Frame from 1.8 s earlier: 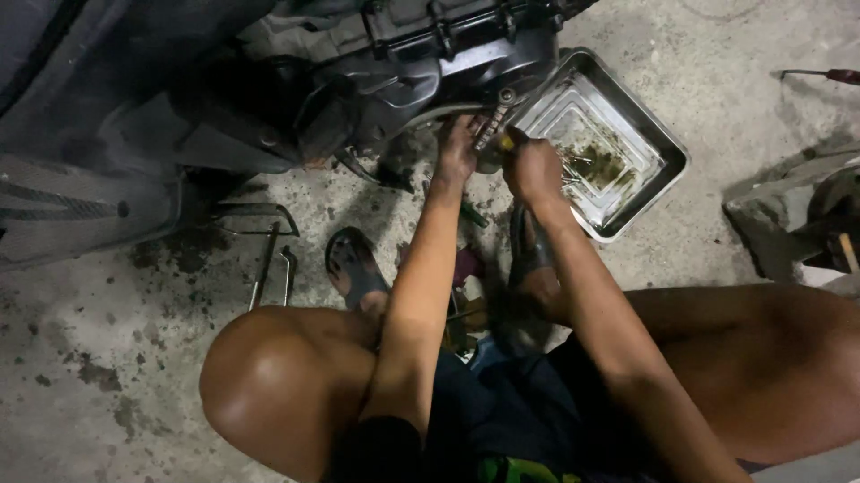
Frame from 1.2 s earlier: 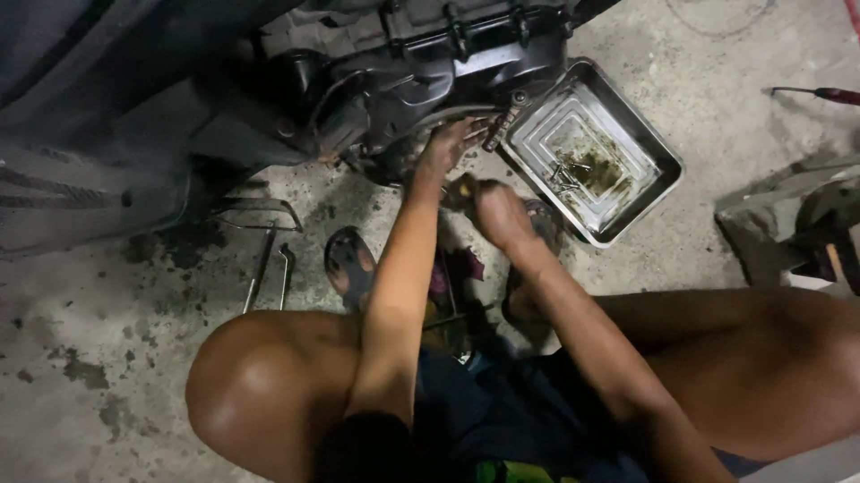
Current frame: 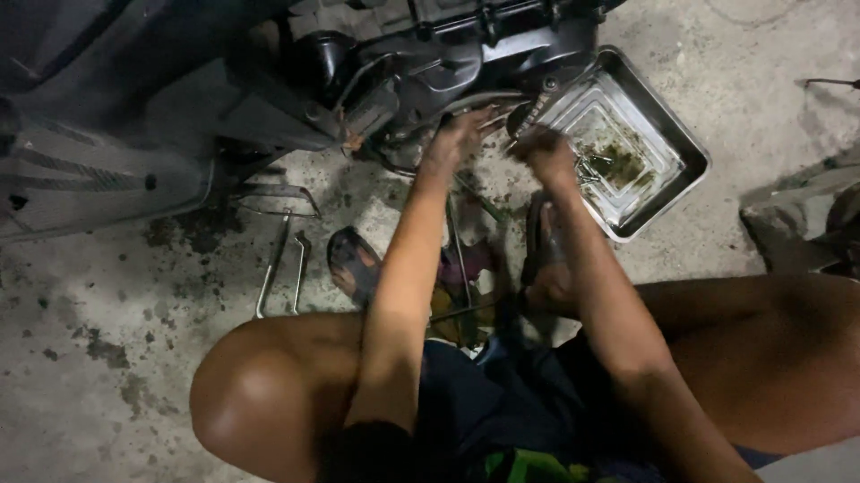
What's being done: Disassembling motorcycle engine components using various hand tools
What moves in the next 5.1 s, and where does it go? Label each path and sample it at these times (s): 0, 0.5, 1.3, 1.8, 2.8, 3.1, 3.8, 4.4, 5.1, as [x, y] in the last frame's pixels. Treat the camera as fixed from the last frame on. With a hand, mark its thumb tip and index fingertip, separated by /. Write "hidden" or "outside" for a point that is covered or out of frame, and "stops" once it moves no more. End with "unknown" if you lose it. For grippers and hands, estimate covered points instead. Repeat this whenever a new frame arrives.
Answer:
left hand: [491, 105]/[500, 108] [507, 95]/[510, 99] [498, 112]/[501, 113] [506, 114]/[506, 114] [486, 105]/[475, 100] [484, 102]/[466, 92] [485, 112]/[477, 103] [474, 100]/[464, 92] [468, 98]/[458, 96]
right hand: [525, 146]/[515, 146] [547, 108]/[545, 99] [542, 121]/[543, 103] [541, 114]/[540, 103] [541, 106]/[536, 95] [543, 116]/[539, 105] [545, 116]/[540, 108] [545, 108]/[537, 100] [547, 117]/[541, 106]

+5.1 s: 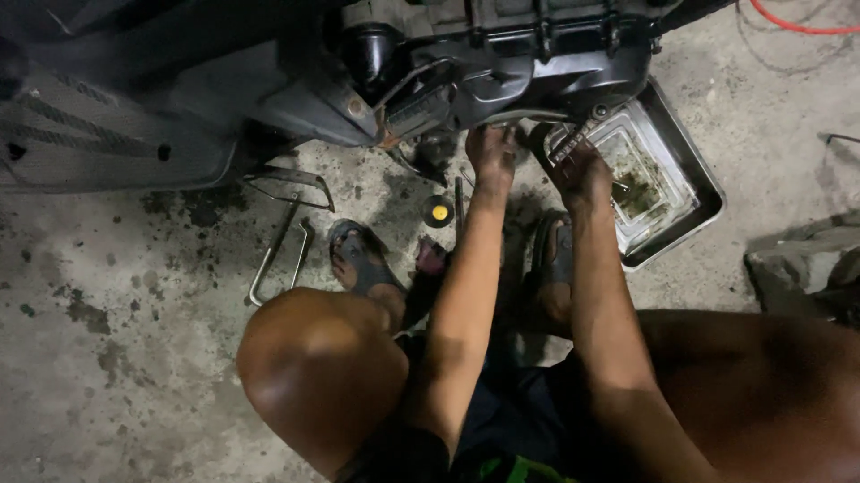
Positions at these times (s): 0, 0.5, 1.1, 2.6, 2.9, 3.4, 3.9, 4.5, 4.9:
left hand: [499, 111]/[489, 107] [490, 116]/[476, 115] [489, 114]/[487, 114] [495, 99]/[503, 106] [493, 103]/[498, 113] [488, 104]/[486, 103] [490, 116]/[479, 118] [499, 202]/[486, 180] [523, 245]/[506, 202]
right hand: [578, 143]/[573, 131] [573, 144]/[564, 133] [509, 132]/[508, 136] [491, 119]/[485, 124] [492, 115]/[485, 120] [485, 94]/[472, 103] [496, 94]/[484, 103] [490, 92]/[486, 100] [499, 112]/[496, 119]

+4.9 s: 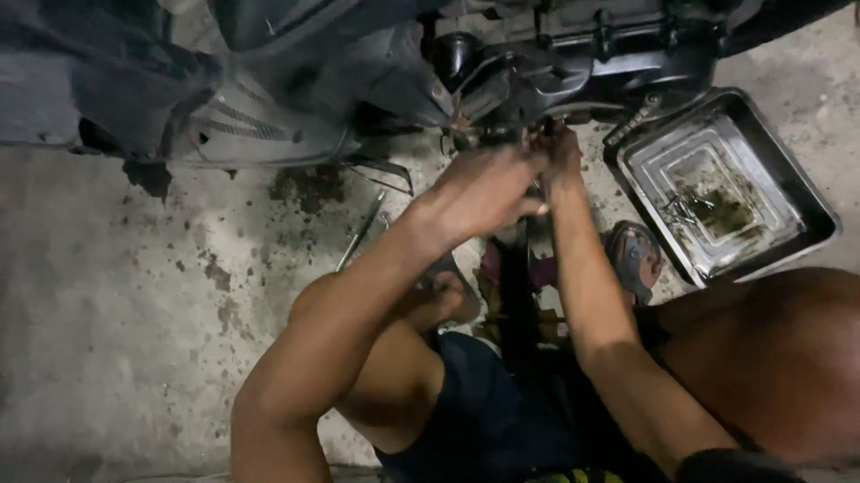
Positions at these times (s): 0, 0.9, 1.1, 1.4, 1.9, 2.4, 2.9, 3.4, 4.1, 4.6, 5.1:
long steel bolts: [527, 140] [527, 144] [528, 145] [524, 144] [525, 147] [530, 150] [530, 153] [528, 150] [529, 148] [533, 148] [558, 166]
left hand: [541, 218]/[530, 181] [533, 249]/[522, 205] [533, 250]/[526, 209] [527, 246]/[520, 204] [524, 245]/[516, 205] [519, 215]/[518, 170] [511, 237]/[501, 195] [504, 237]/[497, 196] [510, 239]/[502, 201] [517, 243]/[509, 206] [565, 250]/[542, 232]

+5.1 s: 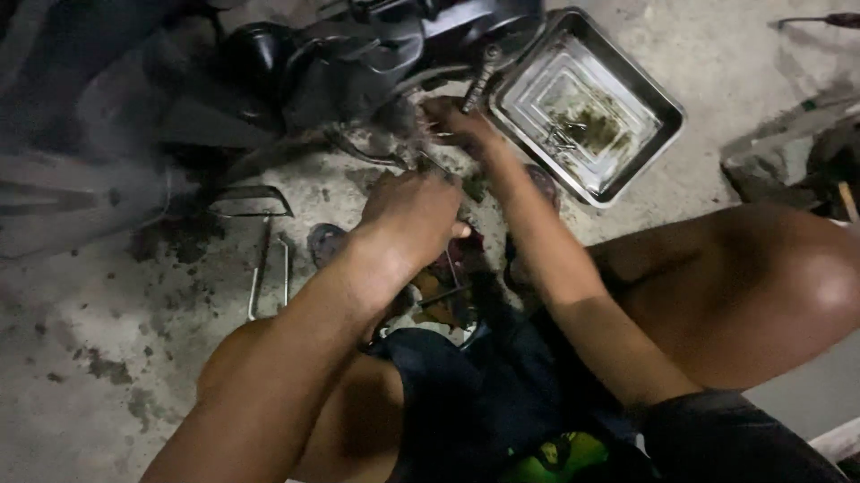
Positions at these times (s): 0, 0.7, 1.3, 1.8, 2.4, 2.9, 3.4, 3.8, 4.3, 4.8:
long steel bolts: [439, 131] [565, 141] hidden hidden hidden hidden hidden hidden hidden hidden
left hand: [465, 234]/[438, 220] [416, 199]/[404, 150] [415, 201]/[395, 167] [415, 172]/[392, 125] [399, 130]/[364, 100] [385, 141]/[354, 102] [374, 150]/[341, 99] [352, 163]/[310, 114] [325, 109]/[289, 44] [389, 116]/[340, 7]
right hand: [432, 103]/[432, 105] [577, 151]/[581, 158] [577, 148]/[580, 155] [579, 132]/[594, 133] [454, 13]/outside [411, 68]/[404, 57] [414, 84]/[394, 60] [389, 70]/[387, 61] [404, 34]/[393, 16] [401, 41]/[392, 17]

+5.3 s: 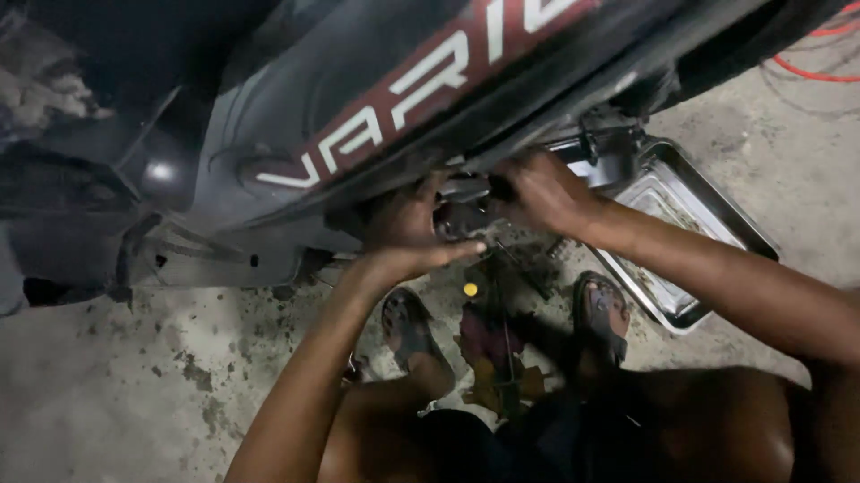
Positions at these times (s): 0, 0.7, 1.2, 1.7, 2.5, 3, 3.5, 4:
left hand: [480, 245]/[446, 173] [491, 233]/[469, 165] [503, 236]/[470, 203] [493, 230]/[458, 247] [470, 274]/[448, 187] [418, 333]/[391, 275] [425, 361]/[392, 298] [424, 370]/[390, 316]
right hand: [496, 209]/[489, 166] [503, 213]/[505, 169] [510, 214]/[506, 187] [502, 230]/[494, 215] [525, 208]/[521, 200] [515, 186]/[519, 185] [507, 192]/[513, 192] [500, 198]/[509, 203]

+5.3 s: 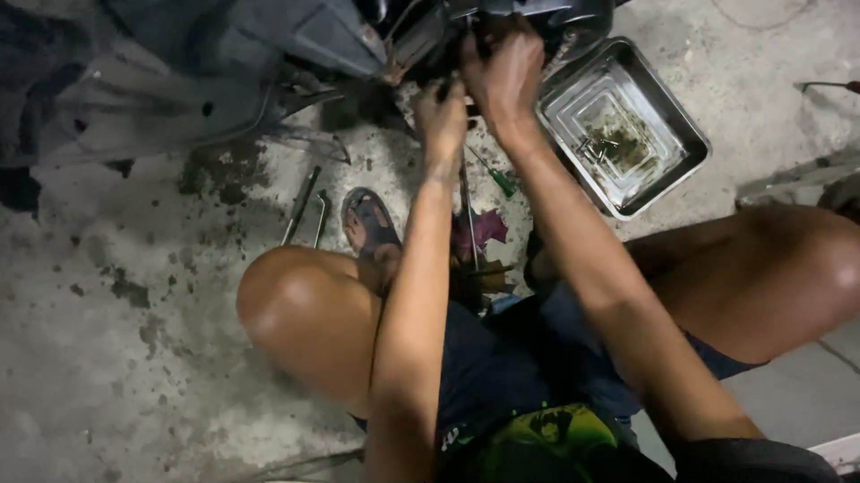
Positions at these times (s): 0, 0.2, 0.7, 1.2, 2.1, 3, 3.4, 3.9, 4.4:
left hand: [456, 74]/[457, 81] [442, 61]/[445, 61] [441, 75]/[444, 75] [446, 80]/[449, 78] [453, 61]/[456, 62] [441, 74]/[447, 68] [439, 66]/[444, 67] [455, 70]/[455, 68] [449, 72]/[452, 68]
right hand: [470, 33]/[479, 32] [472, 24]/[480, 36] [478, 14]/[483, 23] [478, 20]/[484, 16] [474, 19]/[478, 24] [464, 50]/[471, 15] [469, 38]/[489, 28] [520, 3]/outside [508, 172]/[515, 168]

